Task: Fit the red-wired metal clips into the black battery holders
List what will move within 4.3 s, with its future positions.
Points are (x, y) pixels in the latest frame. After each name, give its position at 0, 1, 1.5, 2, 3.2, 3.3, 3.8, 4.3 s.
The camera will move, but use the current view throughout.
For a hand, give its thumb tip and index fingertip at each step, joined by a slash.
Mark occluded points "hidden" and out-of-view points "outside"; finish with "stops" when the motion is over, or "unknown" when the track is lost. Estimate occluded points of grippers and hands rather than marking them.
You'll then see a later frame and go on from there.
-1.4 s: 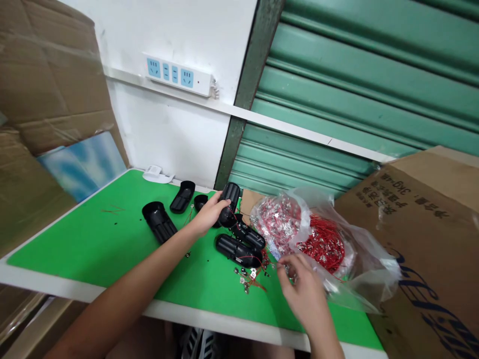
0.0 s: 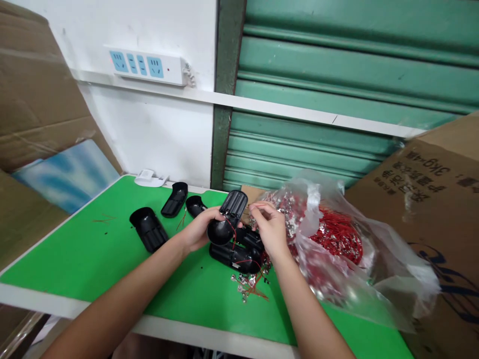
red-wired metal clip: (253, 207) (243, 214) (238, 215) (238, 215) (233, 221) (236, 224) (236, 226) (233, 227)
left hand: (227, 219)/(236, 217) (231, 220)/(237, 216) (231, 221)/(238, 211) stops
right hand: (251, 205)/(249, 209) (243, 213)/(239, 214) (240, 216)/(236, 217) (241, 215)/(236, 215) (239, 219)/(233, 214) (243, 217)/(240, 197) (239, 218)/(243, 192) (237, 220)/(242, 193)

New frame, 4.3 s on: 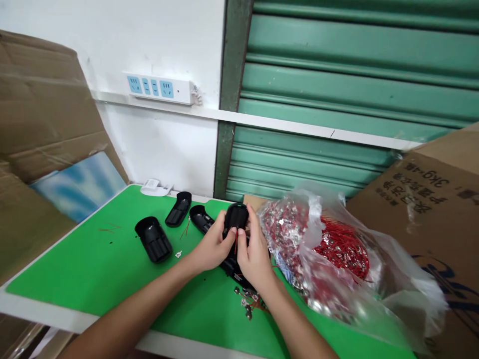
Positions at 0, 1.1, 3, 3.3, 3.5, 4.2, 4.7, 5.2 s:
black battery holder: (245, 254) (245, 254) (248, 239) (246, 241) (249, 234) (235, 230) stops
red-wired metal clip: (237, 237) (244, 245) hidden hidden hidden hidden hidden hidden
right hand: (241, 230)/(246, 203) (243, 225)/(243, 204) (245, 245)/(246, 234) (248, 255)/(242, 229) (251, 246)/(247, 220) (249, 234)/(248, 207) (246, 221)/(251, 224) (250, 223)/(251, 220)

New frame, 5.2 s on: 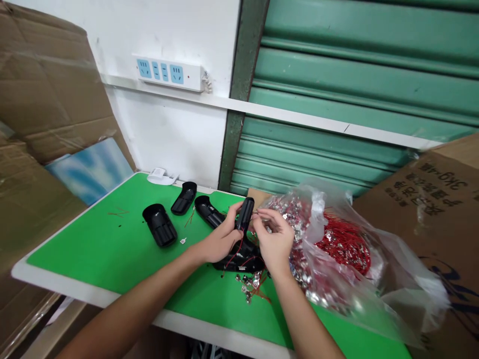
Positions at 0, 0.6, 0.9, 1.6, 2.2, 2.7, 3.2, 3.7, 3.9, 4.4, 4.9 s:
red-wired metal clip: (254, 213) (245, 220) (245, 220) (243, 222) (243, 222) hidden hidden hidden hidden hidden hidden
left hand: (242, 236)/(248, 203) (237, 225)/(240, 197) (237, 227)/(245, 199) (237, 226)/(244, 200) (238, 227)/(243, 198) (236, 224)/(241, 198) (242, 226)/(247, 200) (245, 224)/(246, 198) (244, 224)/(246, 198) (240, 223)/(245, 199) (240, 225)/(248, 198)
right hand: (254, 216)/(256, 213) (248, 222)/(245, 208) (247, 223)/(248, 205) (247, 222)/(249, 206) (246, 225)/(244, 213) (251, 219)/(257, 200) (245, 228)/(250, 197) (243, 229)/(246, 200) (243, 229)/(246, 200) (242, 229)/(245, 201) (246, 223)/(246, 199)

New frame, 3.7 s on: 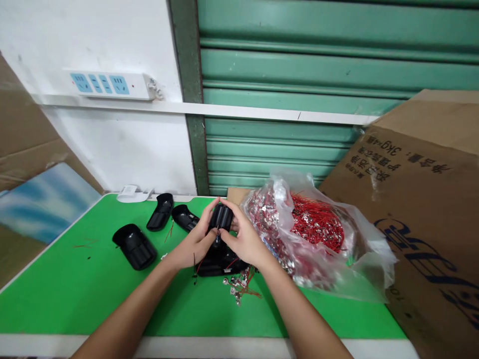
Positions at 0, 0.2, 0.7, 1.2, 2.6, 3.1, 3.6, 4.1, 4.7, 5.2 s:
black battery holder: (219, 224) (219, 223) (219, 224) (217, 224) (205, 219) (209, 227) stops
red-wired metal clip: hidden hidden hidden hidden (232, 225) (242, 215) (235, 211) (223, 221) (220, 224) (215, 222)
left hand: (220, 224)/(219, 197) (220, 224)/(219, 198) (216, 224)/(219, 198) (216, 225)/(221, 197) (207, 213)/(211, 212) (211, 216)/(221, 221) (210, 210)/(226, 211) (210, 209)/(224, 210) (210, 206)/(227, 211) (214, 223)/(219, 213)
right hand: (221, 229)/(218, 199) (221, 229)/(218, 199) (220, 229)/(218, 201) (220, 223)/(218, 198) (234, 223)/(232, 227) (243, 215)/(240, 219) (231, 210)/(231, 214) (226, 220)/(223, 224) (222, 221)/(219, 224) (221, 223)/(216, 222)

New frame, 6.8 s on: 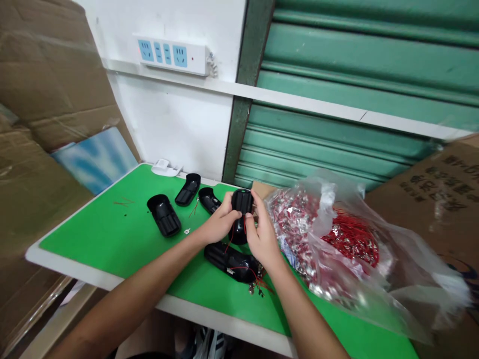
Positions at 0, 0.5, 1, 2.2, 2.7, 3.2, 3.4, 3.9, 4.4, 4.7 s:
black battery holder: (240, 214) (241, 214) (232, 227) outside hidden hidden hidden hidden hidden hidden
black battery holder: (231, 262) (231, 262) (231, 262) (231, 262) (231, 262) (231, 262) (231, 262) (234, 254) (248, 200) (256, 210)
red-wired metal clip: (244, 219) (245, 218) (235, 236) hidden hidden hidden hidden hidden hidden hidden
red-wired metal clip: hidden hidden (264, 200) (263, 198) (255, 202) (251, 203) (257, 198) (269, 199) hidden hidden
left hand: (245, 213)/(243, 200) (252, 213)/(243, 197) (223, 228)/(243, 200) (87, 343)/(112, 324) unknown
right hand: (249, 213)/(249, 189) (249, 215)/(247, 191) (271, 200)/(258, 200) (270, 201)/(261, 199) (260, 204)/(253, 206) (252, 213)/(244, 200) (261, 210)/(251, 196) (269, 202)/(261, 198) (250, 212)/(252, 200) (263, 204)/(263, 197)

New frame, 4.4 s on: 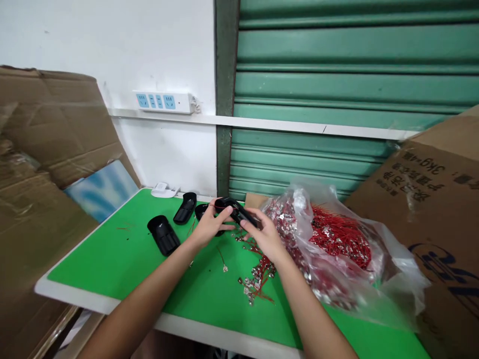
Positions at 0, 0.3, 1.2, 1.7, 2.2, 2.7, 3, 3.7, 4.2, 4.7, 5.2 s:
black battery holder: (237, 212) (245, 221) (235, 224) stops
red-wired metal clip: hidden hidden (245, 217) (241, 221) (240, 220) (234, 224) stops
left hand: (233, 205)/(226, 203) (215, 197)/(231, 218) (235, 223)/(238, 223) (234, 221)/(234, 223) (233, 223)/(235, 223) (232, 224)/(234, 223) (233, 226)/(240, 223) (234, 227)/(242, 221) stops
right hand: (239, 223)/(241, 212) (250, 215)/(251, 208) (243, 216)/(246, 214) (240, 219)/(244, 219) (241, 221)/(238, 217) (237, 225)/(232, 224) (238, 228)/(238, 210) (240, 226)/(241, 209) (240, 228)/(241, 211) stops

